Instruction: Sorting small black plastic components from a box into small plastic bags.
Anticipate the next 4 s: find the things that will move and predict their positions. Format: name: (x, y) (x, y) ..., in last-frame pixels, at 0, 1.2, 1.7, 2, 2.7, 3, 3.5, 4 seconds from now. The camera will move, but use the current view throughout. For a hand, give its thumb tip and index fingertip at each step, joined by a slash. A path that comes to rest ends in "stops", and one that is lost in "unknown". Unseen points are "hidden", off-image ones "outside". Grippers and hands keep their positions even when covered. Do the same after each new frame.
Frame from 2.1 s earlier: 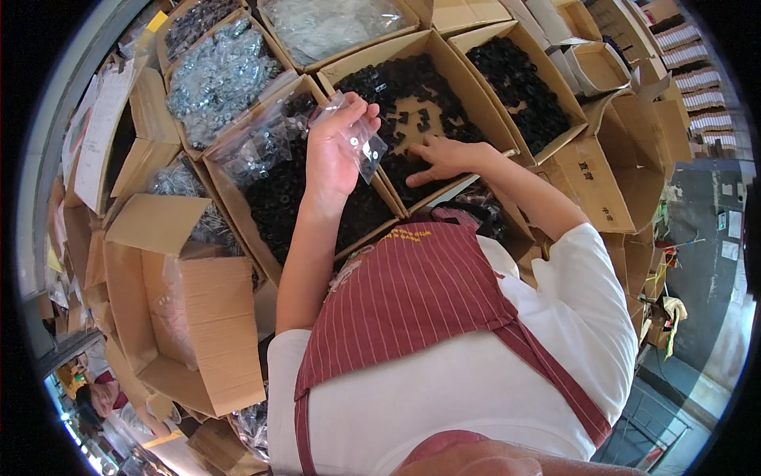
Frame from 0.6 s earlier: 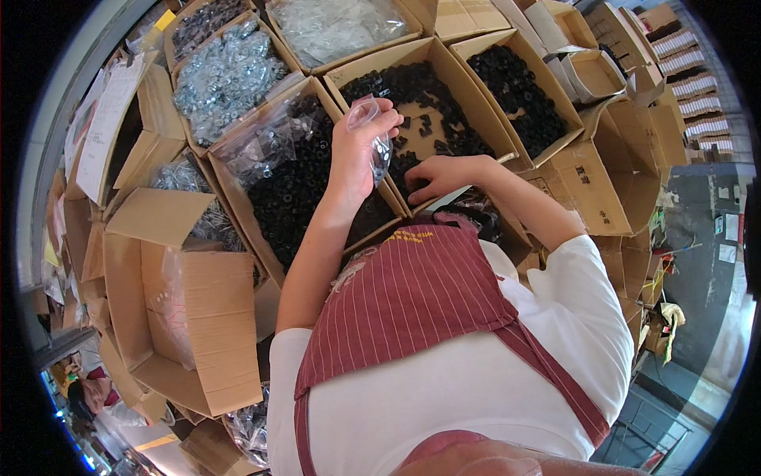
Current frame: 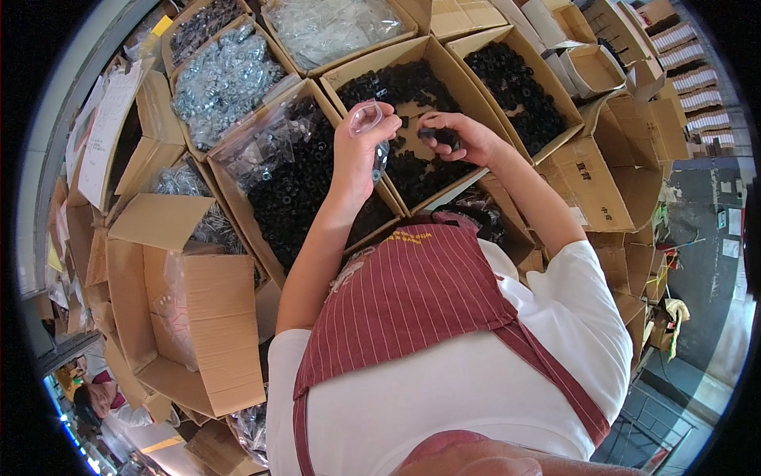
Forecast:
small clear zip bag: (372, 138) (407, 141) (404, 136) (401, 137) (397, 132) (402, 136) (401, 144) (400, 142)
handful of black plastic clips: (441, 137) (431, 117) (431, 113) (436, 114) (449, 116) (460, 131) (431, 126) (438, 129)
left hand: (394, 117)/(390, 108) (429, 153)/(427, 133) (429, 146)/(425, 127) (427, 144)/(422, 128) (421, 135)/(418, 125) (426, 143)/(424, 130) (430, 146)/(425, 128) (431, 148)/(427, 130)
right hand: (429, 122)/(422, 130) (426, 116)/(397, 112) (430, 118)/(394, 105) (428, 120)/(391, 93) (456, 108)/(424, 98) (438, 112)/(423, 122) (417, 144)/(401, 135) (411, 142)/(404, 134)

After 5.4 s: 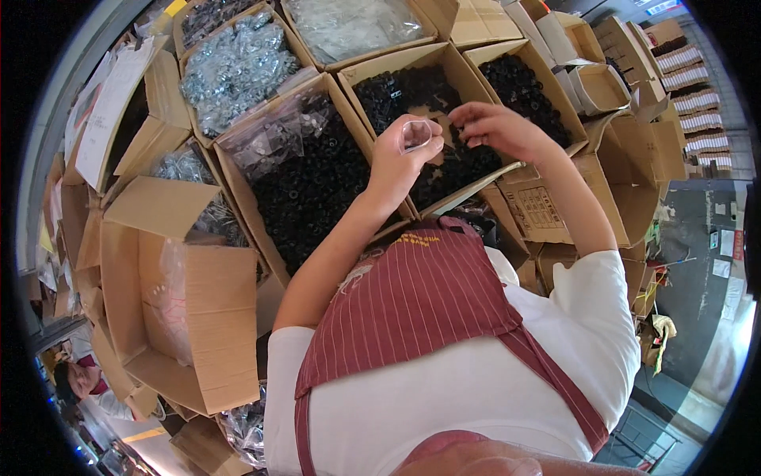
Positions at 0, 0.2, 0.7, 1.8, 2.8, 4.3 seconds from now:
small clear zip bag: (416, 136) (415, 139) (408, 148) (416, 142) (398, 148) (397, 147)
left hand: (442, 142)/(438, 133) (440, 145)/(435, 135) (440, 155)/(440, 123) (442, 153)/(439, 132) (402, 118)/(407, 111) (414, 125)/(413, 118)
right hand: (470, 124)/(452, 116) (468, 138)/(446, 122) (435, 150)/(421, 144) (447, 135)/(425, 113) (500, 126)/(513, 107) (544, 94)/(530, 91)

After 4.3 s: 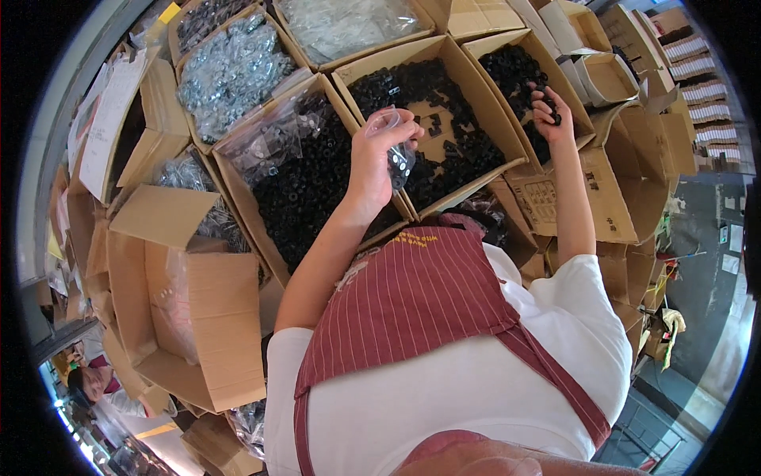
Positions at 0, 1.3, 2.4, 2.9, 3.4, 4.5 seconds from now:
small clear zip bag: (395, 148) (413, 145) (418, 144) (419, 143) (408, 139) (408, 144)
handful of black plastic rings: (549, 107) (454, 130) (446, 123) (459, 122) (465, 139) (457, 122)
left hand: (412, 124)/(411, 116) (431, 153)/(431, 128) (442, 150)/(438, 135) (442, 152)/(438, 131) (433, 139)/(431, 130) (434, 144)/(427, 128)
right hand: (549, 87)/(535, 84) (435, 140)/(428, 118) (446, 126)/(417, 111) (443, 134)/(405, 106) (459, 112)/(436, 112) (426, 123)/(417, 113)

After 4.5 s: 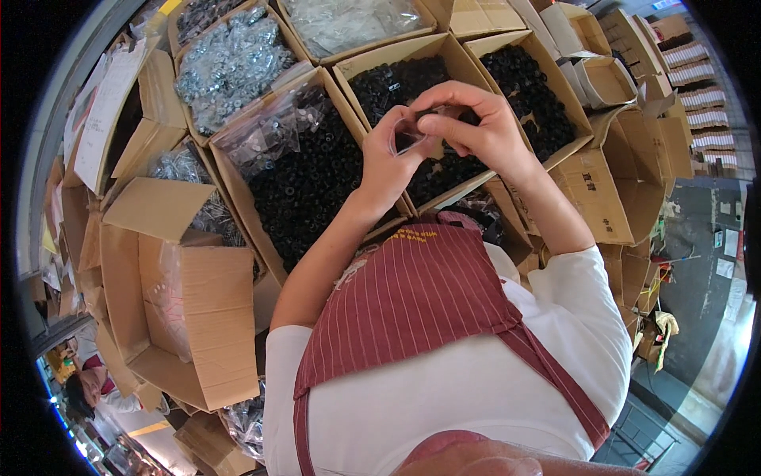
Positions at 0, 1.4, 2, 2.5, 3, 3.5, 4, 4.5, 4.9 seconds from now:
small clear zip bag: (408, 139) (410, 137) (413, 138) (418, 141) (416, 140) (413, 140) (413, 141) (425, 149) (429, 129)
handful of black plastic rings: (459, 118) (450, 113) (440, 120) (491, 110) (522, 105) (541, 103) hidden hidden hidden
left hand: (434, 140)/(428, 123) (432, 140)/(430, 125) (438, 143)/(434, 122) (438, 145)/(436, 130) (440, 145)/(436, 123) (439, 142)/(435, 128) (438, 146)/(435, 131) (448, 162)/(449, 136) (417, 120)/(422, 110)
right hand: (428, 117)/(419, 107) (445, 87)/(430, 101) (419, 93)/(412, 106) (404, 111)/(410, 118) (416, 91)/(427, 110) (544, 81)/(532, 90) (514, 103)/(513, 96) (455, 144)/(446, 136) (457, 126)/(455, 119)

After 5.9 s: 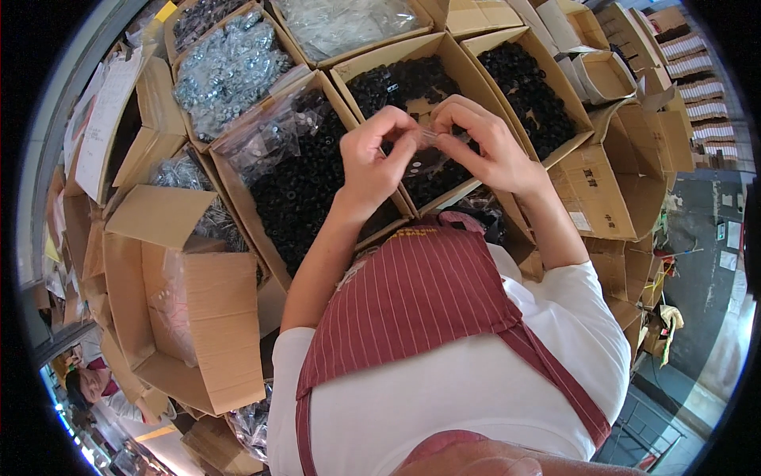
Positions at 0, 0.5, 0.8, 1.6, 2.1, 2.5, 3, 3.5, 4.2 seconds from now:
small clear zip bag: (424, 151) (406, 123) (431, 130) (492, 208) hidden hidden hidden hidden hidden
small clear zip bag: hidden hidden hidden hidden hidden hidden hidden (255, 145) (334, 176)
left hand: (412, 132)/(417, 131) (369, 103)/(373, 101) (382, 103)/(391, 104) (407, 120)/(412, 115) (377, 104)/(377, 92) (127, 214)/(121, 207) (254, 150)/(247, 143) (241, 152)/(237, 152) (335, 198)/(327, 167)
right hand: (442, 140)/(444, 130) (454, 130)/(444, 107) (430, 161)/(421, 136) (496, 213)/(479, 185) (538, 193)/(540, 177) (448, 162)/(438, 156) (444, 167)/(434, 161) (447, 155)/(440, 147) (365, 181)/(348, 160)

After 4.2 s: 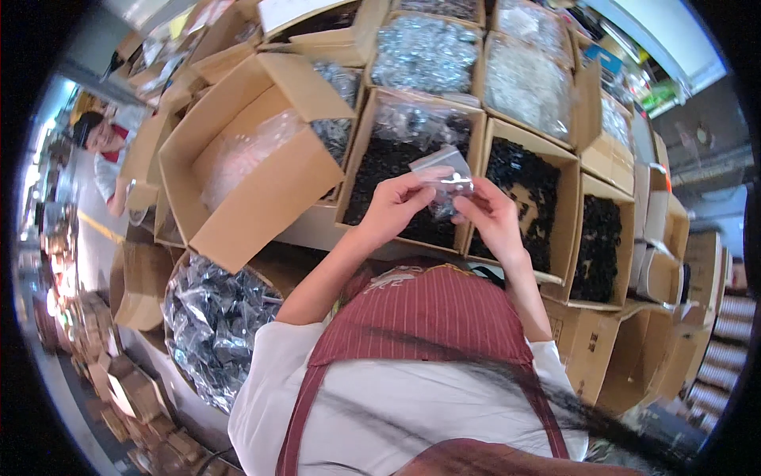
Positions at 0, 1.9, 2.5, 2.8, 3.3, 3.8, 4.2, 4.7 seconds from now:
small clear zip bag: (444, 181) (402, 182) (456, 176) (467, 185) stops
handful of black plastic clips: hidden hidden hidden (520, 224) (533, 205) (532, 201) (531, 202) (531, 196)
left hand: (433, 193)/(445, 171) (408, 162)/(409, 155) (459, 140)/(464, 143) (485, 162)/(485, 159) (483, 178)/(483, 175) (486, 186)/(486, 180) stops
right hand: (458, 202)/(459, 180) (501, 175)/(506, 163) (486, 248)/(490, 225) (520, 221)/(510, 211) (565, 195)/(533, 187) (554, 194)/(536, 185) (549, 193)/(530, 184) (556, 191)/(534, 178)

